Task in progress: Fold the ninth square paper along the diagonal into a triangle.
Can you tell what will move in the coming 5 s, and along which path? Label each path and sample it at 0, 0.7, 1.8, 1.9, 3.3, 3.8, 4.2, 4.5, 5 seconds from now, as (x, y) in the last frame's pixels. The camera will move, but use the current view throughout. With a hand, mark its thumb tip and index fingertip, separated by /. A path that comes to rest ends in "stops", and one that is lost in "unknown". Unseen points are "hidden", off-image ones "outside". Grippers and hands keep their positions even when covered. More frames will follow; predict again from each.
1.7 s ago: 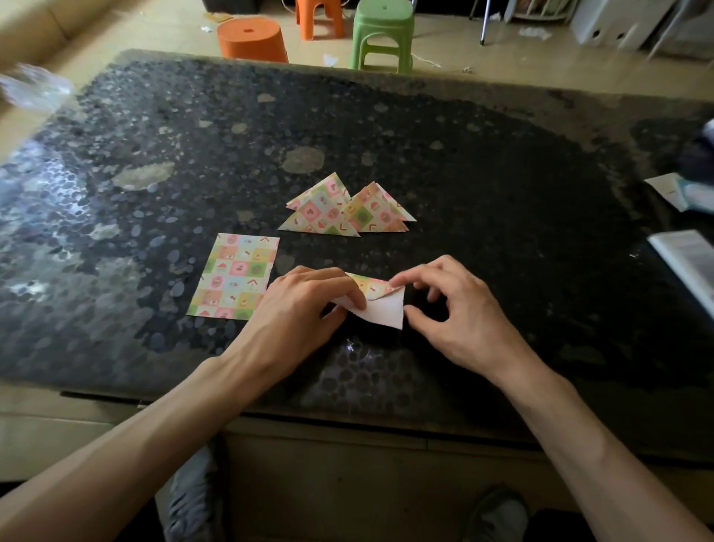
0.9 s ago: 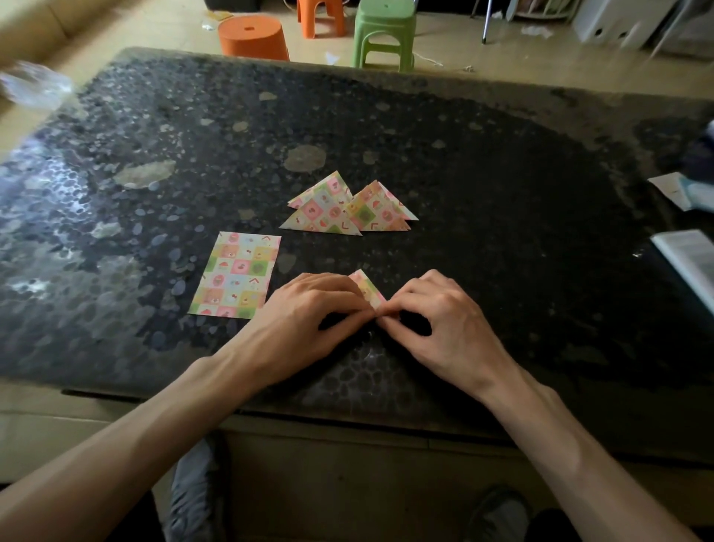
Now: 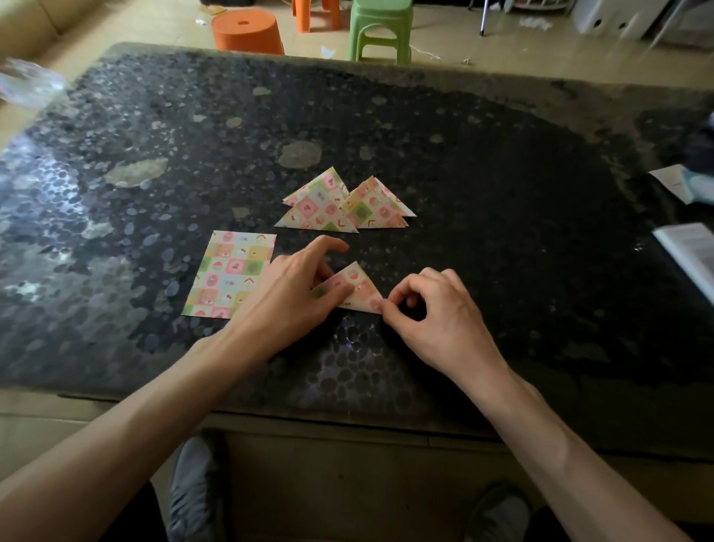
left hand: (352, 282)/(349, 246) (352, 282)/(349, 265) (348, 288)/(351, 270) (348, 288)/(351, 270) (338, 292)/(340, 267) (318, 299)/(302, 248) (305, 304)/(291, 251) (326, 299)/(328, 290) (322, 302)/(334, 287)
right hand: (373, 300)/(390, 306) (376, 303)/(389, 296) (377, 299)/(367, 287) (372, 301)/(367, 287) (346, 299)/(378, 298) (347, 298)/(378, 296) (348, 297)/(378, 296) (346, 298)/(373, 298) (310, 303)/(368, 291)

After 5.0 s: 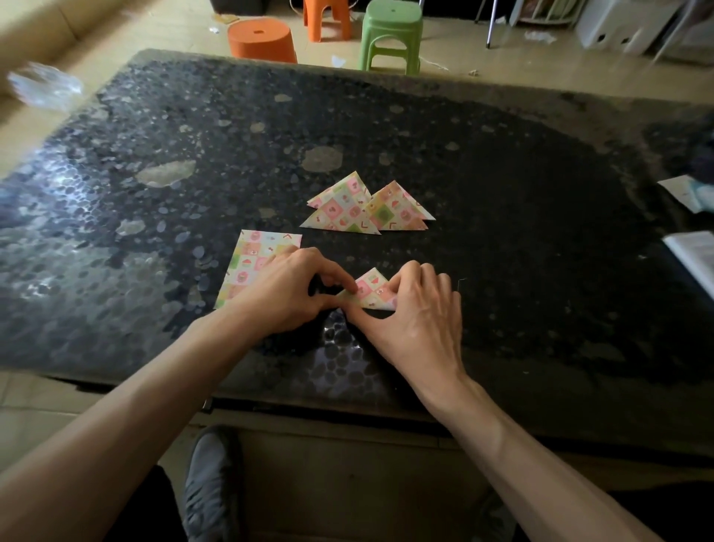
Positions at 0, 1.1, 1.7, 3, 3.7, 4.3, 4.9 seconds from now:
pastel patterned origami paper: (371, 292) (378, 293) (377, 294) (379, 294) (386, 280) (375, 254) (390, 217)
pastel patterned origami paper: (254, 263) (254, 263) (254, 263) (254, 263) (254, 263) (254, 263) (273, 268)
left hand: (348, 299)/(359, 286) (358, 292)/(382, 278) (357, 292)/(382, 277) (377, 305)/(378, 276) (377, 286)/(376, 286) (361, 264)/(360, 268) (293, 268)/(272, 231)
right hand: (339, 299)/(393, 290) (366, 297)/(401, 266) (381, 297)/(408, 263) (416, 309)/(407, 263) (403, 293)/(404, 287) (402, 268)/(406, 264) (411, 224)/(425, 222)

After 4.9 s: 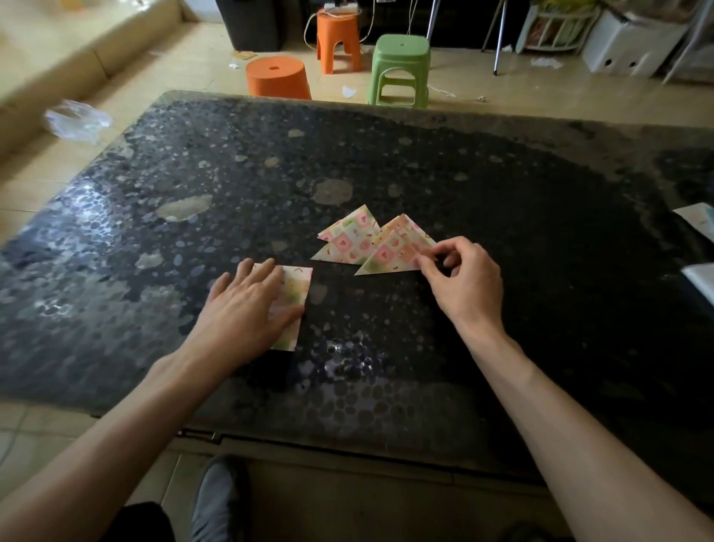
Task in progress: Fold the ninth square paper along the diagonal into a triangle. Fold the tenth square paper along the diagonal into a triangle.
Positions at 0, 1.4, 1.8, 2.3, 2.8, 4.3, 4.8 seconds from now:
pastel patterned origami paper: (283, 304) (371, 340) (384, 334) (421, 312) (424, 362) (416, 351) (415, 351)
left hand: (303, 302)/(283, 264) (366, 319)/(359, 259) (367, 313)/(358, 270) (365, 313)/(375, 303) (385, 384)/(386, 375) (388, 352)/(372, 358) (388, 355)/(371, 357)
right hand: (419, 257)/(434, 254) (378, 342)/(382, 305) (385, 333)/(403, 268) (433, 321)/(426, 303) (430, 405)/(417, 381) (410, 337)/(428, 340) (412, 337)/(428, 339)

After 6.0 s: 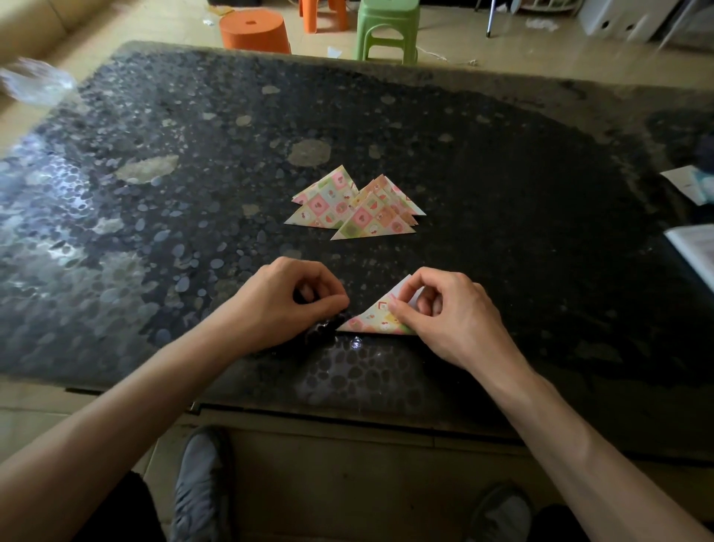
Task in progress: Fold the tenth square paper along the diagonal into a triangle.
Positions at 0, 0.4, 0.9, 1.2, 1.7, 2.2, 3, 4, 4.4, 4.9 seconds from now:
left hand: (346, 302)/(343, 301) (361, 329)/(344, 315) (333, 312)/(364, 316) (356, 325)/(364, 318) (361, 327)/(374, 303) (364, 328)/(374, 304) (361, 328)/(375, 305) (368, 328)/(376, 306) stops
right hand: (388, 300)/(404, 301) (386, 301)/(403, 301) (387, 302)/(402, 302) (388, 300)/(403, 302) (387, 301)/(402, 303) (379, 308)/(396, 304) (350, 332)/(391, 304) (352, 332)/(391, 302) (359, 332)/(392, 303) (376, 335)/(391, 302)

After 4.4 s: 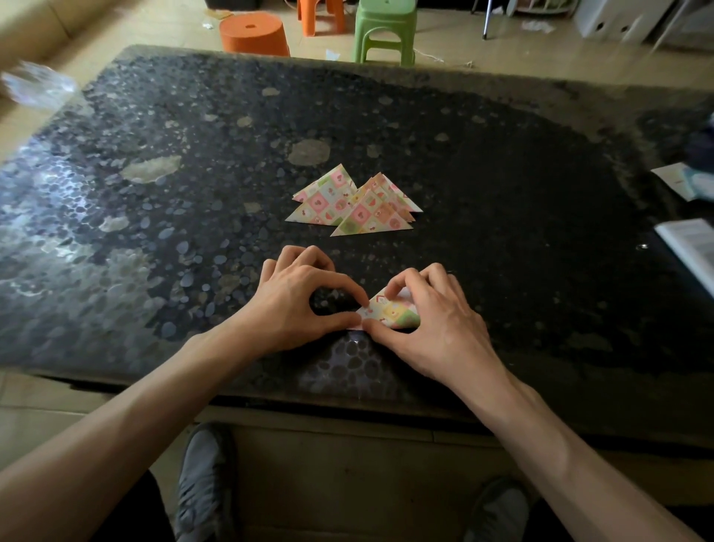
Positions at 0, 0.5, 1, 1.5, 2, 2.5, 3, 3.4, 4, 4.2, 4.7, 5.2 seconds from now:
left hand: (369, 318)/(372, 296) (367, 317)/(371, 297) (376, 322)/(369, 297) (390, 322)/(369, 297) (389, 322)/(368, 297) (398, 321)/(367, 297) (398, 324)/(365, 298) (397, 329)/(362, 301) (370, 332)/(358, 302) (354, 324)/(348, 300) (381, 332)/(378, 290) (379, 336)/(385, 288)
right hand: (358, 324)/(390, 296) (375, 327)/(389, 295) (383, 325)/(393, 296) (390, 330)/(400, 290) (397, 330)/(420, 291) (408, 329)/(424, 295) (420, 331)/(444, 300) (426, 330)/(442, 304) (428, 329)/(440, 294) (418, 313)/(424, 275) (376, 319)/(400, 277) (390, 334)/(399, 274)

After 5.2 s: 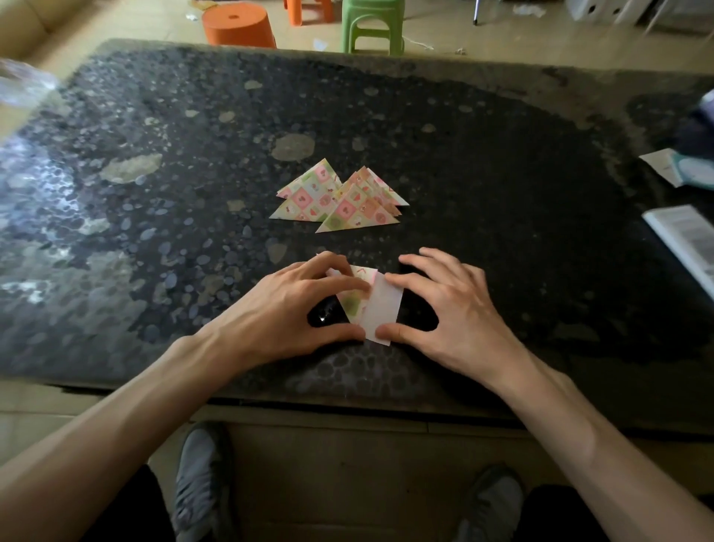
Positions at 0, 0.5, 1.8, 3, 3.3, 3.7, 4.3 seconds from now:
pastel patterned origami paper: (368, 298) (366, 289) (358, 281) (357, 281) (358, 279) stops
left hand: (364, 332)/(371, 284) (364, 325)/(367, 300) (318, 320)/(352, 308) (337, 309)/(351, 287) (351, 307)/(358, 291) (363, 309)/(362, 288) (362, 307)/(361, 284)
right hand: (376, 330)/(385, 269) (377, 309)/(385, 287) (365, 303)/(373, 303) (366, 306)/(373, 296) (365, 304)/(373, 295) (365, 304)/(373, 295) (373, 349)/(364, 317)

